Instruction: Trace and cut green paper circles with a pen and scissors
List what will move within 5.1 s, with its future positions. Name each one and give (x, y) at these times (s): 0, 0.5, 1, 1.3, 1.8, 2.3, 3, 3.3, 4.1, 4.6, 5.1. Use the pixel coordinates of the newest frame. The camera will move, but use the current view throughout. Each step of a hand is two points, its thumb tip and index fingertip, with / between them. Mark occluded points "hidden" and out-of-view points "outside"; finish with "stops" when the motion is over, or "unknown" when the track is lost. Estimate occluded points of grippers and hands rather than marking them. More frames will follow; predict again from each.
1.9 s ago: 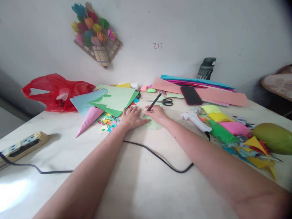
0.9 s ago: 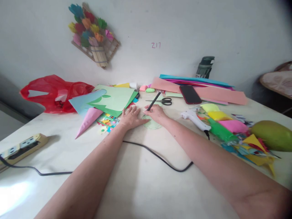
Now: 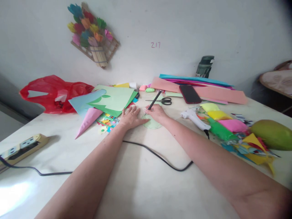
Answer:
black pen: (154, 100) (155, 100) (155, 100) (155, 101) (158, 101) (159, 98) (169, 93) (161, 99) (153, 102) stops
right hand: (144, 111)/(145, 110) (145, 110)/(145, 109) (145, 110)/(146, 109) (145, 109)/(145, 109) (149, 106)/(149, 107) (146, 104)/(146, 105) (155, 96)/(154, 99) (148, 106)/(147, 106) (143, 113)/(144, 114) stops

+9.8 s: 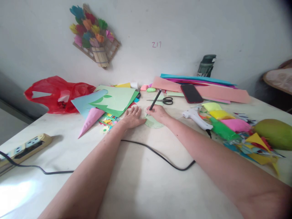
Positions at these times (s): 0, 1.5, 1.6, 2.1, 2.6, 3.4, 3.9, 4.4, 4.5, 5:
black pen: (155, 100) (159, 99) (159, 99) (163, 98) (158, 100) (154, 102) stops
right hand: (146, 111)/(146, 110) (145, 107)/(147, 108) (145, 107)/(147, 109) (149, 102)/(150, 105) (146, 110)/(147, 109) (145, 113)/(146, 113) stops

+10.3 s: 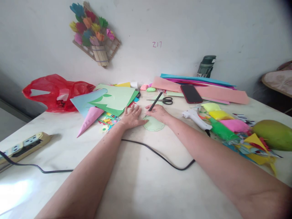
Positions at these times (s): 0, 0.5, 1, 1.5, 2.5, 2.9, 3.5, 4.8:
right hand: (145, 113)/(146, 112) (146, 112)/(146, 111) (146, 112)/(146, 110) (147, 111)/(147, 109) (147, 107)/(146, 107) (147, 107)/(147, 107) (145, 111)/(146, 112) (146, 111)/(146, 110)

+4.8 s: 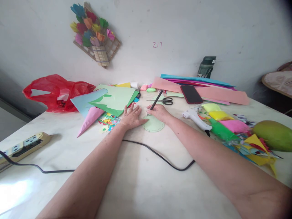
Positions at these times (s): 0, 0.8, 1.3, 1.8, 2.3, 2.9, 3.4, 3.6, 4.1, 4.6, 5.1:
light green paper circle: (153, 123) (153, 123) (153, 123) (153, 123) (151, 116) (146, 110) (130, 104) (130, 104) (135, 105) (135, 105) (143, 108)
black pen: (156, 100) (157, 100) (161, 99) (169, 98) (168, 99) (166, 104) (149, 113) (148, 113) (147, 114) (147, 114) hidden
black-handled scissors: (164, 101) (164, 101) (164, 101) (164, 101) (164, 101) (164, 101) (164, 101) (164, 101) (164, 100) (165, 100) (163, 109)
right hand: (146, 111)/(146, 110) (147, 110)/(147, 109) (149, 106)/(149, 106) (154, 99)/(153, 98) (157, 97)/(155, 95) (156, 103)/(155, 101) (159, 109)/(155, 108) unknown

